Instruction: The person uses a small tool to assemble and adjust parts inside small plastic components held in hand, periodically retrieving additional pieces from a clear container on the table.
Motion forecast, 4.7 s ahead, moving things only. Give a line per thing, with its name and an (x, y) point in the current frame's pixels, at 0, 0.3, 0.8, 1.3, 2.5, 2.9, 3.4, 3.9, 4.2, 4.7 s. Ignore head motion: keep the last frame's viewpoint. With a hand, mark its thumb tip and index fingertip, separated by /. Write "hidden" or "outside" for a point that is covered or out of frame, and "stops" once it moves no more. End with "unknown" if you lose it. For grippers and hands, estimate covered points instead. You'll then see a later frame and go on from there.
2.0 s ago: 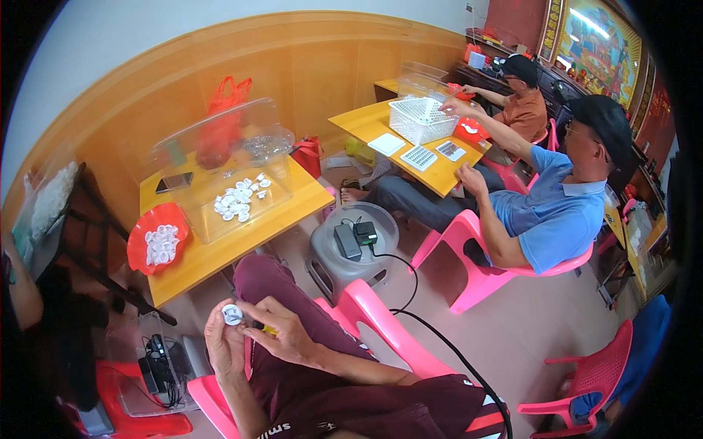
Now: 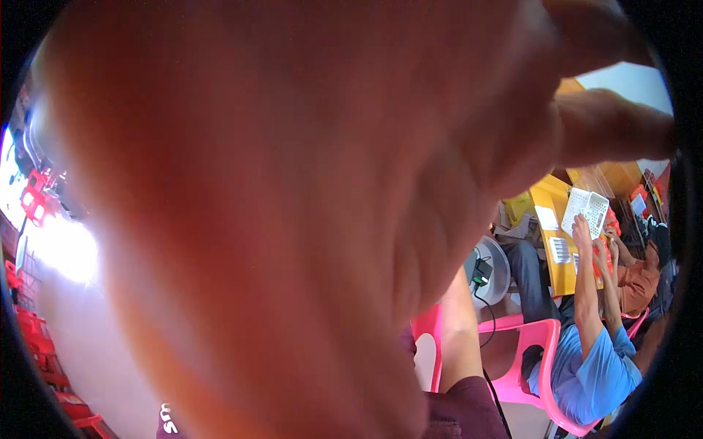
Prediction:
round white plastic component: hidden hidden hidden (438, 197) (435, 195) (435, 196) (423, 202) (421, 266) (403, 270) (381, 260)
small yellow-handled screwdriver: hidden hidden hidden hidden (440, 197) (439, 200) (432, 212) (433, 285) (417, 289) (411, 270)
left hand: (381, 313)/(327, 67) (314, 222)/(282, 43) (262, 240)/(233, 82) (304, 334)/(256, 156) (272, 235)/(254, 163) (264, 222)/(250, 141) (214, 237)/(215, 174) (388, 245)/(411, 236) (392, 260)/(409, 250) (367, 247)/(390, 245)
right hand: (427, 198)/(442, 185) (434, 197)/(449, 185) (440, 197)/(452, 187) (438, 201)/(454, 190) (428, 198)/(442, 187) (428, 199)/(437, 193) (414, 208)/(428, 194) (407, 270)/(431, 249) (394, 275)/(413, 253) (409, 283)/(413, 258)

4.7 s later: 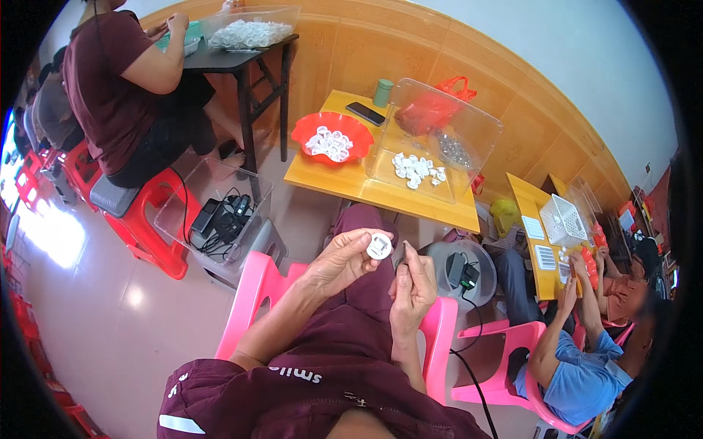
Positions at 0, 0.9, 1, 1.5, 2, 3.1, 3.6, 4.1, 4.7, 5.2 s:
small yellow-handled screwdriver: (405, 255) (397, 288) (397, 288) (396, 286) (395, 288) (392, 284) (395, 288) (397, 292) (390, 283) (394, 281)
right hand: (404, 267)/(407, 244) (382, 268)/(384, 250) (382, 268)/(384, 250) (381, 269)/(383, 251) (381, 269)/(382, 253) (380, 272)/(380, 252) (380, 277)/(373, 253) (383, 274)/(384, 253) (381, 266)/(383, 244) (387, 264)/(388, 243)

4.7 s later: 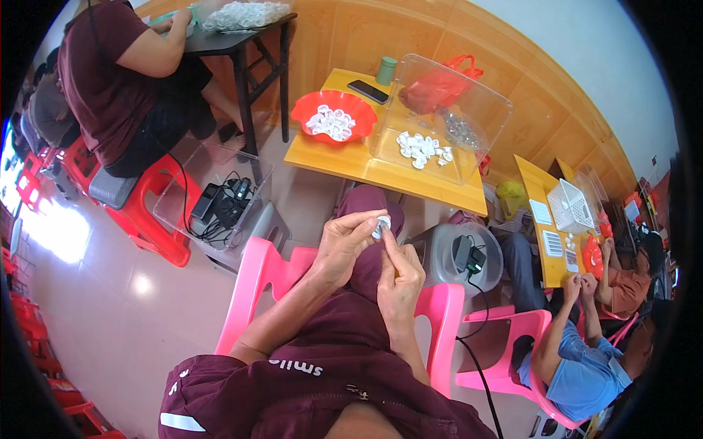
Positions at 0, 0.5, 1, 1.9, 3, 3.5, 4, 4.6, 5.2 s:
left hand: (373, 222)/(383, 213) (377, 224)/(386, 214) (373, 221)/(385, 214) (373, 223)/(383, 219) (378, 222)/(391, 221) (378, 221)/(390, 221) (377, 221)/(390, 220) (386, 236)/(391, 219) (384, 232)/(389, 219)

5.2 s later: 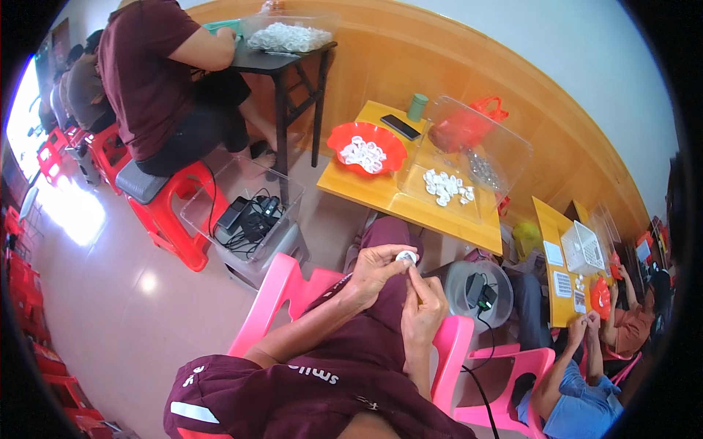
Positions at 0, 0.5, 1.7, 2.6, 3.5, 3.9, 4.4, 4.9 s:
left hand: (407, 262)/(413, 250) (411, 258)/(416, 248) (397, 250)/(412, 244) (408, 262)/(412, 251) (401, 251)/(415, 244) (405, 256)/(417, 247) stops
right hand: (413, 282)/(414, 265) (413, 279)/(423, 256) (417, 281)/(424, 260) (412, 279)/(418, 264) (418, 280)/(429, 263) (417, 280)/(427, 262) (425, 285)/(431, 267) (419, 284)/(423, 268)

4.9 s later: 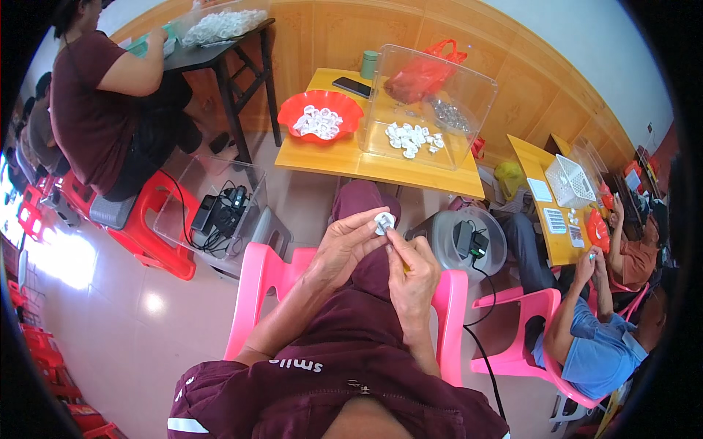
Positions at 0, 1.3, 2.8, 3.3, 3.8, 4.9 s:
small yellow-handled screwdriver: (404, 264) (402, 241) (403, 242) (401, 243) stops
left hand: (372, 222)/(385, 209) (333, 135)/(327, 125) (478, 398)/(465, 379) (471, 390)/(453, 373) (478, 388)/(473, 371) (482, 408)/(469, 389)

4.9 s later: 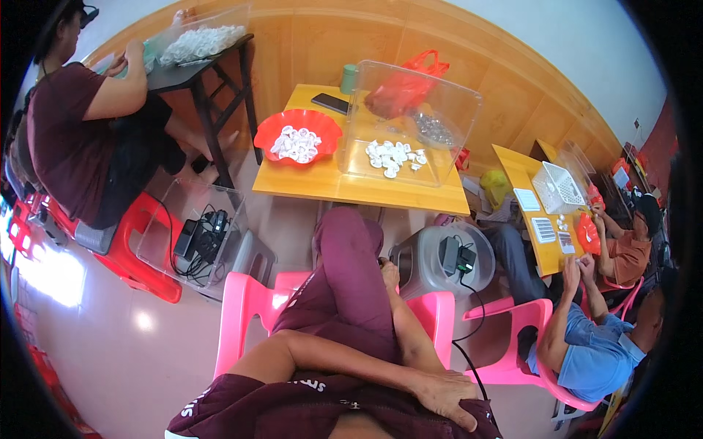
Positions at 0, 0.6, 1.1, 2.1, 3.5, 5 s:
small yellow-handled screwdriver: (382, 261) (383, 261) (383, 261) (382, 262) (357, 255) (329, 282)
left hand: (471, 431)/(459, 409) outside/(477, 429) outside/(477, 423) (468, 426)/(467, 412) (348, 239)/(361, 237) (321, 246)/(340, 260)
right hand: (378, 263)/(379, 257) (377, 264)/(379, 257) (375, 263)/(380, 257) (374, 265)/(379, 257) (353, 254)/(356, 233) (425, 268)/(431, 263)

